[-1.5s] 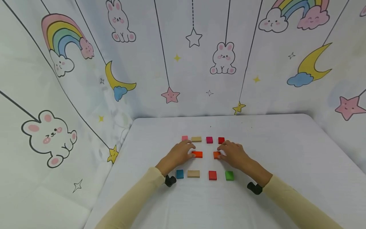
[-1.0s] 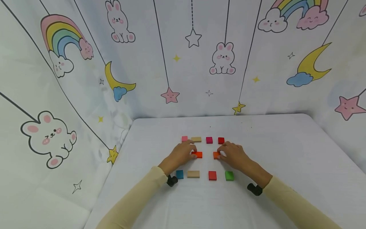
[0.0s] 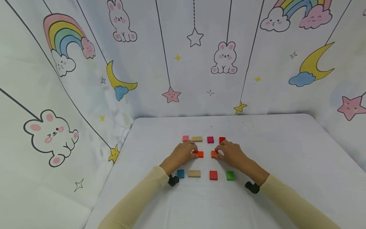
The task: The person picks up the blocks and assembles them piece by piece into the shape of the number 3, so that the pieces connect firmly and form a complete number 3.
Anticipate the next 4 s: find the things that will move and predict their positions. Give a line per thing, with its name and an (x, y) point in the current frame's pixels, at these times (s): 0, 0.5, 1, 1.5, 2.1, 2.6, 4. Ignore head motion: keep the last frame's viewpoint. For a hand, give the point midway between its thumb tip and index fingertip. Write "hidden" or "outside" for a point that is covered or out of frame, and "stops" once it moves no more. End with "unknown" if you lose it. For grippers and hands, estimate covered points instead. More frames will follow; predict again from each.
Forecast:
right hand: (217, 155) (214, 156) (212, 156) (211, 156) (210, 156) (210, 156) (226, 140)

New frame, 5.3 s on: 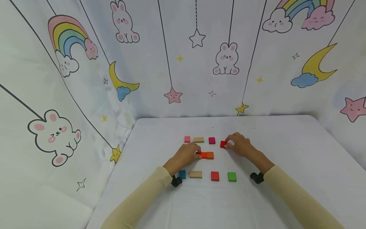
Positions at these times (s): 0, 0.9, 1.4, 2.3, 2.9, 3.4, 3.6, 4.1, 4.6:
dark red square block: (224, 144) (217, 148) (214, 148) stops
right hand: (227, 145) (220, 149) (217, 150) (216, 150) (216, 150) (216, 150) (216, 147) (216, 139) (216, 140)

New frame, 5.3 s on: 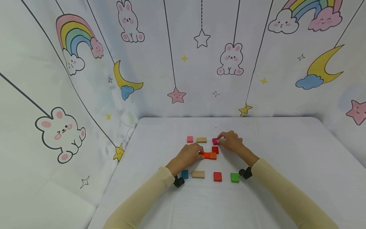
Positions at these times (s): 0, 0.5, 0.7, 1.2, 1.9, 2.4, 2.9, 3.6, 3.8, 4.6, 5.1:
right hand: (220, 141) (220, 142) (220, 142) (219, 143) (219, 143) (214, 138) (204, 139) (203, 140) (204, 140) (207, 141) (208, 141)

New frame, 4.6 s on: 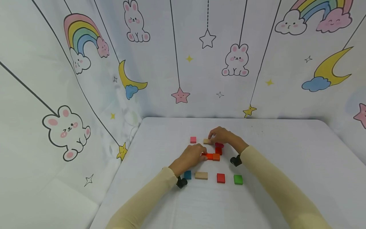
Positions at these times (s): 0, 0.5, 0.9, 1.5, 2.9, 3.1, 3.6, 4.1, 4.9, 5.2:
right hand: (211, 142) (211, 142) (211, 142) (207, 138) (195, 141) (195, 141) (197, 141) (200, 141) (203, 141) (203, 142)

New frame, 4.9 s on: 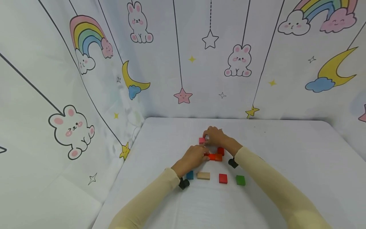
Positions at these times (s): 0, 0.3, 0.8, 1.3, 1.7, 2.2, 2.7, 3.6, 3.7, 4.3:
green square block: (241, 180) (241, 180) (241, 180) (241, 180) (241, 180) (241, 180) (241, 180) (241, 180) (241, 180) (233, 174)
right hand: (205, 142) (206, 142) (206, 143) (206, 143) (209, 141) (224, 144) (244, 170) (245, 184) (245, 183) (238, 177)

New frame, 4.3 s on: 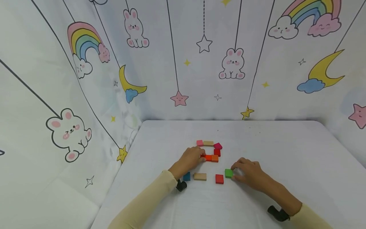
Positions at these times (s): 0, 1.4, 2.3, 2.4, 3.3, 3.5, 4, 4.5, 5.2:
green square block: (229, 174) (218, 165) stops
right hand: (233, 177) (223, 168) (222, 167) (223, 167) (224, 183) (224, 183) (224, 181) stops

